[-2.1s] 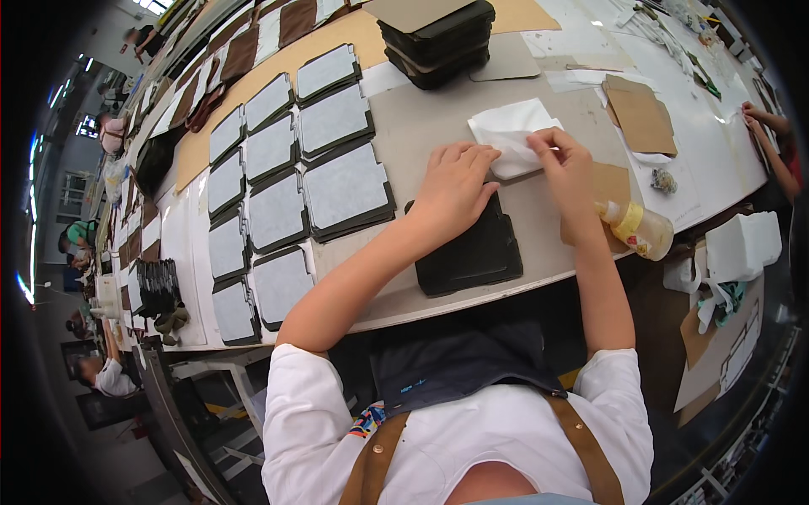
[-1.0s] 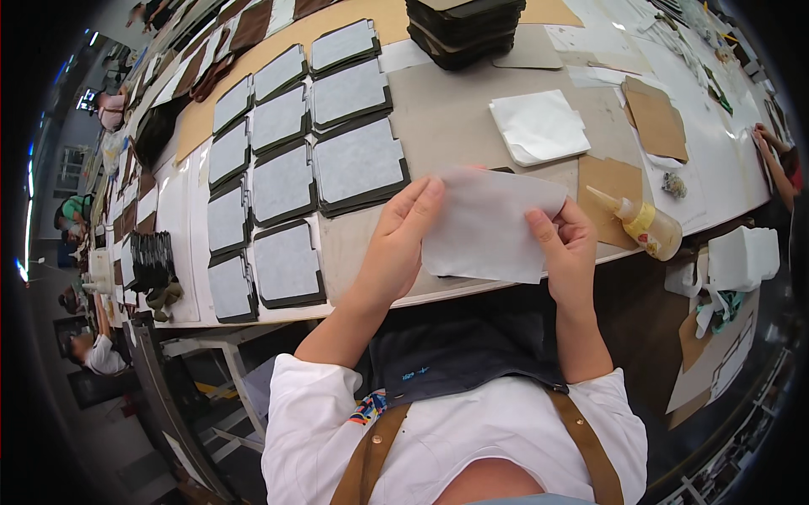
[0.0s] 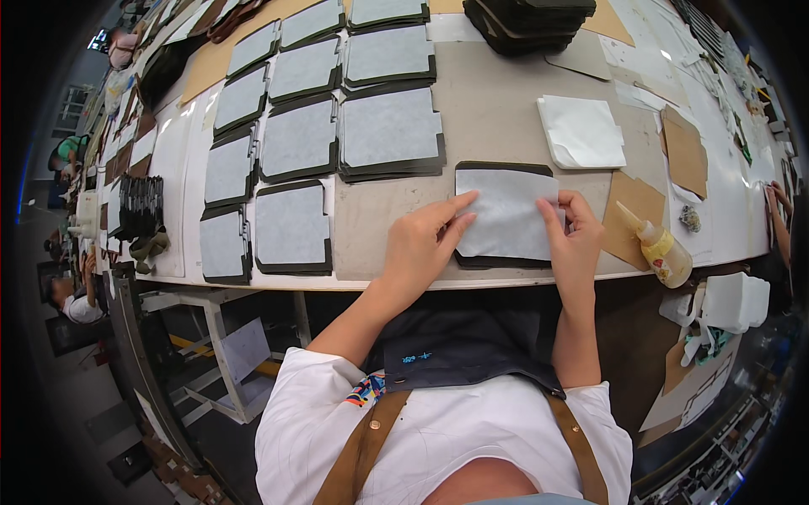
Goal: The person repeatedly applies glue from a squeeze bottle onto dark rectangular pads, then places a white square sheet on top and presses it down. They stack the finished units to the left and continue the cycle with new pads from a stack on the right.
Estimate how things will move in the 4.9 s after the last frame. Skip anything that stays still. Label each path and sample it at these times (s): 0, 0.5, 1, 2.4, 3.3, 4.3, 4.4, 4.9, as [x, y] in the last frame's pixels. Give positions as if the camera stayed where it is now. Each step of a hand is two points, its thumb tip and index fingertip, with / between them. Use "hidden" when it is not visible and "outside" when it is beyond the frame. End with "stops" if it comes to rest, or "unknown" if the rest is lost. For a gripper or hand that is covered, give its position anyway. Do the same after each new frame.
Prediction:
left hand: [469, 218]/[470, 195] [469, 218]/[467, 191] [469, 219]/[467, 190] [455, 227]/[459, 179] [464, 307]/[486, 240] [476, 298]/[488, 251] [467, 295]/[473, 252] [424, 236]/[437, 246]
right hand: [541, 202]/[549, 202] [539, 204]/[548, 197] [544, 205]/[544, 193] [543, 226]/[559, 180] [509, 298]/[541, 218] [514, 271]/[522, 260] [516, 270]/[523, 261] [519, 260]/[527, 257]

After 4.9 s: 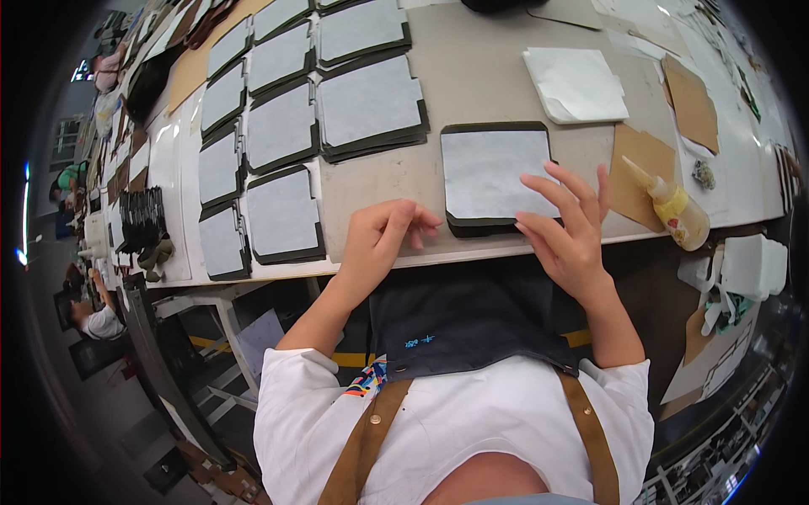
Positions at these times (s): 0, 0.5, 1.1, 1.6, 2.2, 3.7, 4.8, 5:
white square sheet: [496, 174] [470, 141] outside outside stops
dark rectangular pad: [497, 175] [470, 142] outside outside stops
glue squeeze bottle with yellow band: [679, 215] [679, 215] [679, 215] [679, 215] [699, 221] [630, 189] [569, 183] [538, 179]
left hand: [414, 209]/[432, 219] [428, 120]/[421, 113] outside [393, 108]/[405, 95] [455, 228]/[468, 191] [433, 212]/[447, 198] stops
right hand: [520, 226]/[528, 222] [564, 215]/[567, 202] [562, 211]/[563, 204] [701, 226]/[722, 221] [711, 248]/[719, 228] [630, 200]/[676, 176] [554, 202]/[618, 159] [520, 203]/[584, 149]

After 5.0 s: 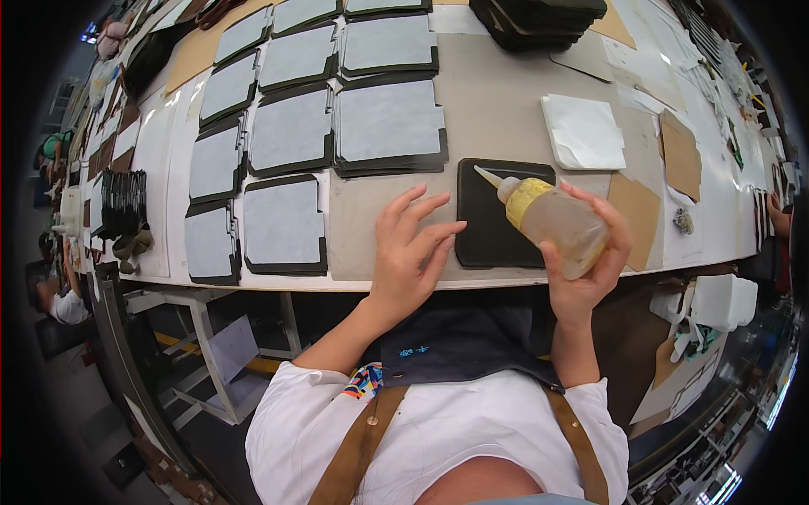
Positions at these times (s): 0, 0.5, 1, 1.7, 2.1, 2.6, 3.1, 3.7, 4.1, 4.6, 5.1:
glue squeeze bottle with yellow band: [552, 222] [565, 181] [558, 180] [629, 204] [650, 187] [645, 188] [647, 212] [654, 232] [652, 231] [649, 264] [620, 324]
left hand: [440, 240]/[460, 229] [429, 238]/[425, 228] [425, 235]/[424, 228] [422, 233]/[423, 227] [422, 235]/[419, 227] stops
right hand: [531, 240]/[596, 200] [579, 205]/[615, 141] [573, 198]/[595, 132] [671, 222]/[637, 157] [673, 206]/[673, 161] [662, 207]/[668, 154] [655, 249]/[669, 173] [661, 269]/[671, 189] [656, 271]/[667, 185] [657, 303]/[669, 223] [600, 369]/[655, 322]

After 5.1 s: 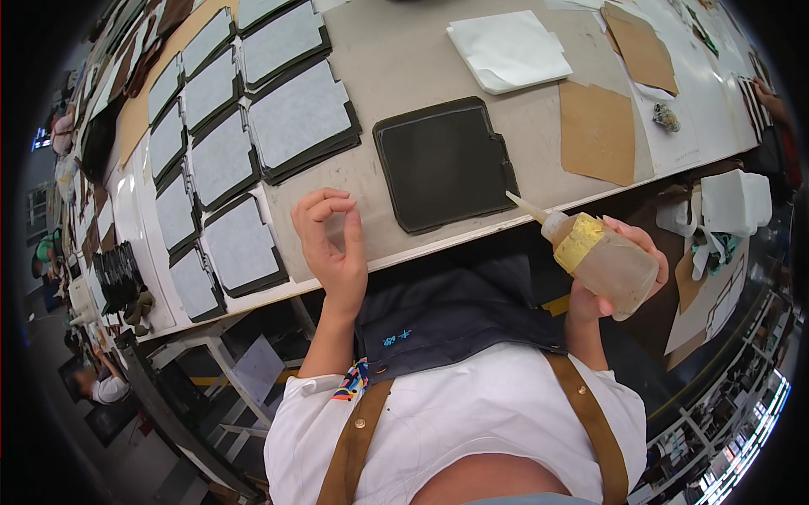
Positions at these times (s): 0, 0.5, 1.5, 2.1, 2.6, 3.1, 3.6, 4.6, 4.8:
white square sheet: hidden hidden [510, 50] [508, 46] [587, 52] [667, 35] [444, 131] [427, 180] [439, 181]
glue squeeze bottle with yellow band: [602, 260] [565, 271] [646, 169] stops
right hand: [596, 316]/[658, 245] [537, 333]/[625, 265] [677, 191]/[677, 176] [538, 50]/[543, 50] [609, 28]/[603, 25] [725, 68]/[720, 67] [443, 219]/[446, 199] [472, 173]/[469, 162] [482, 165]/[485, 157]

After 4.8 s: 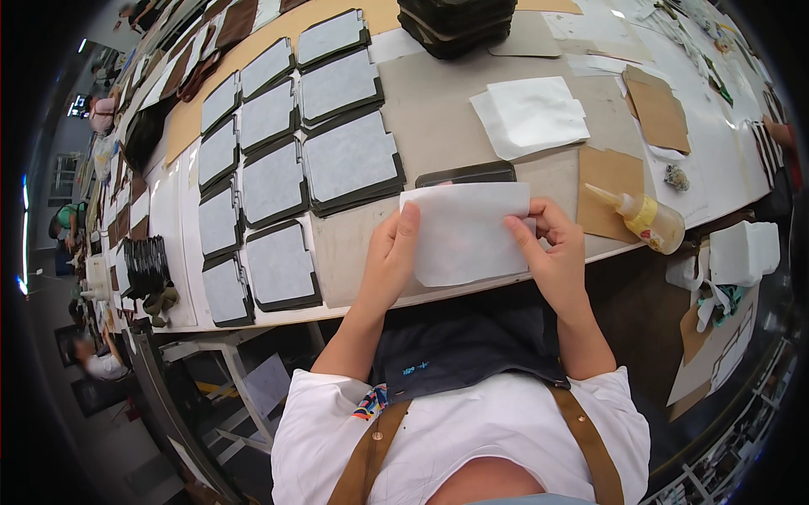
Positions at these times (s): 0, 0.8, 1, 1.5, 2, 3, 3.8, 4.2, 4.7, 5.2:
white square sheet: [469, 234] [476, 219] stops
left hand: [419, 206]/[435, 192] [440, 228]/[437, 204] [441, 227]/[437, 201] [440, 226]/[435, 198] [441, 228]/[435, 198] [434, 231]/[430, 201] [460, 234]/[458, 183] [462, 272]/[455, 210] [437, 289]/[426, 237] [435, 266]/[428, 235]
right hand: [507, 222]/[510, 215] [514, 206]/[524, 206] [514, 204]/[523, 203] [513, 204]/[523, 202] [514, 205]/[516, 183] [518, 219]/[516, 194] [481, 234]/[483, 175] [487, 285]/[506, 205] [528, 265]/[540, 223] [526, 240]/[535, 203]

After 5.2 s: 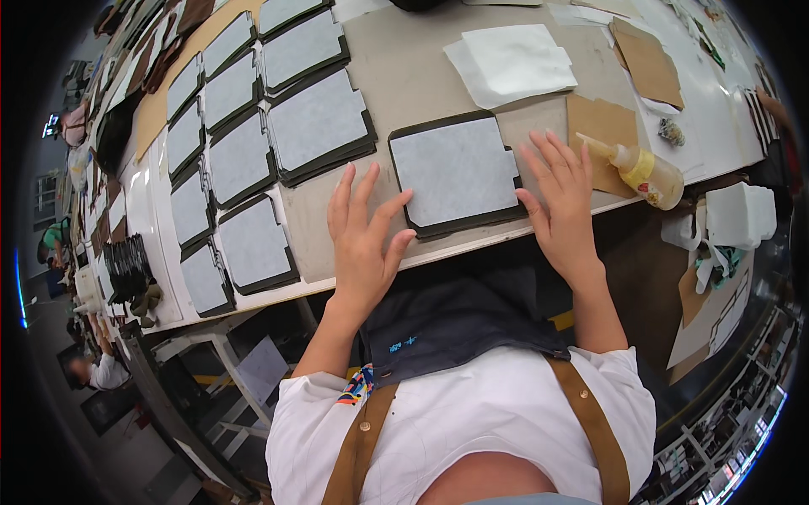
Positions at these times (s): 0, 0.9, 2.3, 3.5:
dark rectangular pad: [455, 173] [454, 173] [328, 126] [319, 126]
white square sheet: [453, 172] [453, 172] [325, 124] [316, 124]
glue squeeze bottle with yellow band: [651, 177] [651, 177] [651, 177] [600, 162]
left hand: [416, 228]/[406, 195] [406, 224]/[400, 205] [283, 132]/[271, 123] [424, 202]/[418, 160]
right hand: [513, 195]/[522, 154] [512, 226]/[508, 221] [550, 187]/[548, 171] [596, 177]/[646, 142]

